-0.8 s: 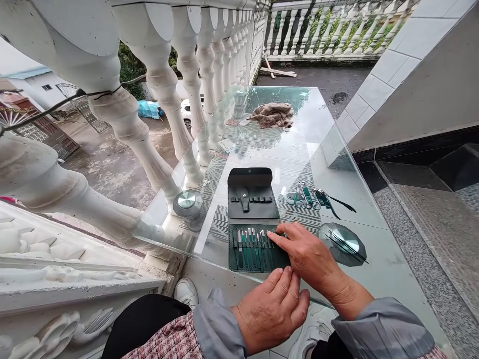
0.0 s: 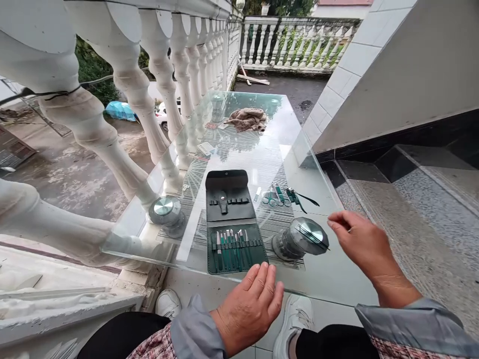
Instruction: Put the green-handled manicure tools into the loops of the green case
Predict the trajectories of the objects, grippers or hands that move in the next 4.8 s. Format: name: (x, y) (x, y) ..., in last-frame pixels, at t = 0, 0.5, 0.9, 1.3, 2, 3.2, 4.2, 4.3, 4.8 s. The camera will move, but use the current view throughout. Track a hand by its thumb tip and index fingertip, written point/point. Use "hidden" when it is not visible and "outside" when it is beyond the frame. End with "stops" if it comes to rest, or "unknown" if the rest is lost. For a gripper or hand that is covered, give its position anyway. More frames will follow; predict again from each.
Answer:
thin green-handled manicure tool: (308, 234) (305, 231) (299, 221) (266, 223) (252, 224) (251, 229) (251, 236) (251, 235) (247, 238)
left hand: (273, 306)/(282, 285) (276, 305)/(284, 285) (275, 307)/(283, 286) (274, 308)/(283, 285) (274, 310)/(282, 286) (264, 290)/(257, 261) stops
right hand: (330, 222)/(329, 222) (312, 237)/(313, 245) (302, 225)/(302, 227) (263, 223)/(265, 216) (251, 220)/(250, 219) (250, 221)/(248, 211) (250, 220)/(244, 212) (251, 216)/(247, 211) (249, 221)/(244, 211)

